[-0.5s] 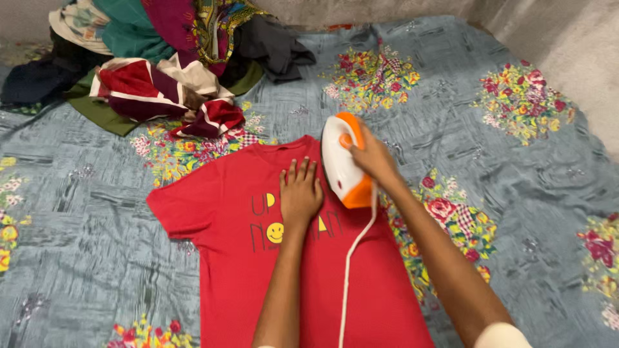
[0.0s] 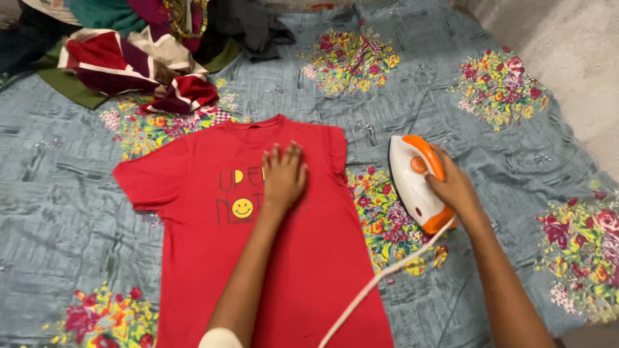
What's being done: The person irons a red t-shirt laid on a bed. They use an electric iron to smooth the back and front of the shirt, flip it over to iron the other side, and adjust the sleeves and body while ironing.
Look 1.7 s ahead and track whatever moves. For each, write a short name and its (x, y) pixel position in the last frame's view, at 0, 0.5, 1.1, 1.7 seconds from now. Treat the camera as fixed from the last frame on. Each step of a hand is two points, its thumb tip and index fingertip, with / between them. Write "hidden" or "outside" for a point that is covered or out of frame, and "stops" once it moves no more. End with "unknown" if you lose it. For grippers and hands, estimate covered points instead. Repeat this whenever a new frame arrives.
red printed t-shirt: (261, 230) (261, 230) (259, 202) (259, 197)
left hand: (305, 167)/(300, 147) (320, 148)/(314, 130) (324, 146)/(316, 130) (336, 154)/(330, 135)
right hand: (426, 174)/(436, 140) (339, 148)/(345, 136) (367, 129)/(370, 125) (364, 140)/(377, 129)

